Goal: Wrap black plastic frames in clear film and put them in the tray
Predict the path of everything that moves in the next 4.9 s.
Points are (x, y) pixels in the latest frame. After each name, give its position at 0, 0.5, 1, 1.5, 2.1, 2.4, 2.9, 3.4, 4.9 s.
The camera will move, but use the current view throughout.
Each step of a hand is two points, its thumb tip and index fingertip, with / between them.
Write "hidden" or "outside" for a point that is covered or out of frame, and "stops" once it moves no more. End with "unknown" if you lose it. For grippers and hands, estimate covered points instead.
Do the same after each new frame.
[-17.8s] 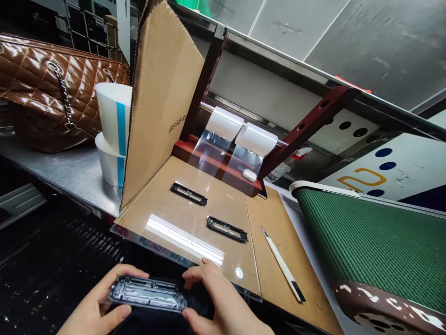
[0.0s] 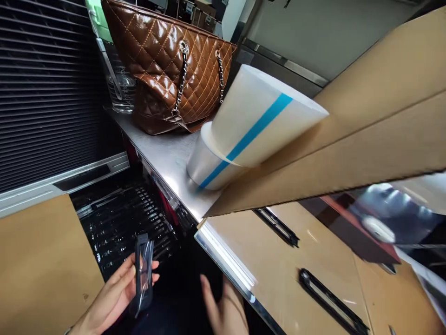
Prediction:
black plastic frame: (143, 274) outside outside outside outside outside (184, 326) (185, 334) (163, 309)
piece of clear film: hidden hidden hidden outside outside outside outside outside (197, 331)
left hand: (134, 263)/(142, 252) outside/(164, 321) outside outside outside (175, 325)/(191, 317) outside/(191, 310) outside/(192, 316) (177, 318)/(170, 293)
right hand: (202, 300)/(209, 276) (190, 319)/(192, 310) outside outside outside outside outside outside outside/(203, 329)

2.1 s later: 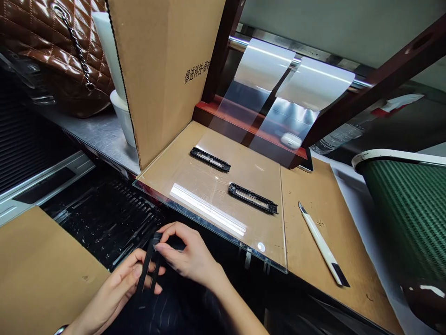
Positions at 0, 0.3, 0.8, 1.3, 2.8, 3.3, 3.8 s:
black plastic frame: (149, 270) (149, 268) (141, 245) (142, 249) (127, 243) (132, 243) (135, 244)
piece of clear film: (170, 280) (174, 273) (174, 289) (175, 289) (150, 243) (165, 267) (166, 270)
left hand: (140, 261)/(152, 261) (135, 247)/(156, 244) (148, 251)/(152, 239) (151, 257)/(153, 241) (137, 244)/(135, 235) (138, 249)/(141, 231) (140, 249)/(144, 235)
right hand: (156, 246)/(160, 244) (154, 247)/(155, 247) (149, 260)/(154, 257) (153, 261)/(157, 260) (144, 256)/(158, 244) (149, 257)/(156, 248) (151, 256)/(155, 250)

